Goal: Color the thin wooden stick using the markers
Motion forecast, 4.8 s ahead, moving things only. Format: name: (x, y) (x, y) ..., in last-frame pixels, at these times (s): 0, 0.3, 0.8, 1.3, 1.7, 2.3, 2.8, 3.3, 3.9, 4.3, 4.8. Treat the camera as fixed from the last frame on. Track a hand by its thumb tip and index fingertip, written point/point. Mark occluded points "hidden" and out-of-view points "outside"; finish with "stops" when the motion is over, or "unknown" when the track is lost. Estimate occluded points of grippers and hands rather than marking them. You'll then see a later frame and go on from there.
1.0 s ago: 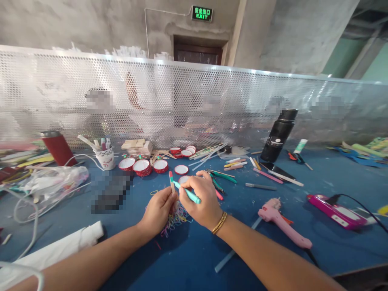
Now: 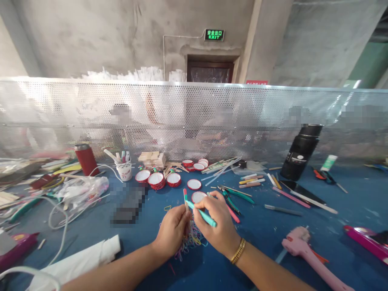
teal marker: (202, 213) (206, 206) (207, 203) (205, 208) stops
right hand: (197, 209)/(197, 211) (202, 200)/(201, 205) (202, 200)/(200, 199) (200, 205)/(196, 204) (201, 205)/(202, 211) (201, 204)/(202, 210) (201, 205)/(202, 211) (202, 203)/(203, 208) (202, 202)/(203, 208) (201, 204)/(202, 209) (199, 206)/(194, 203)

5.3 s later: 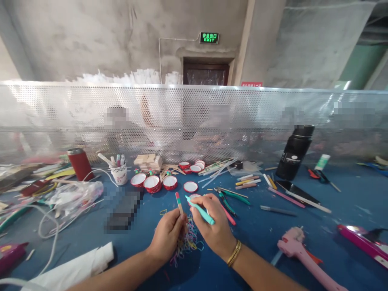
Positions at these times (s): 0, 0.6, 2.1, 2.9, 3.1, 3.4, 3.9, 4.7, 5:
right hand: (195, 208)/(191, 206) (196, 208)/(194, 211) (193, 209)/(195, 215) stops

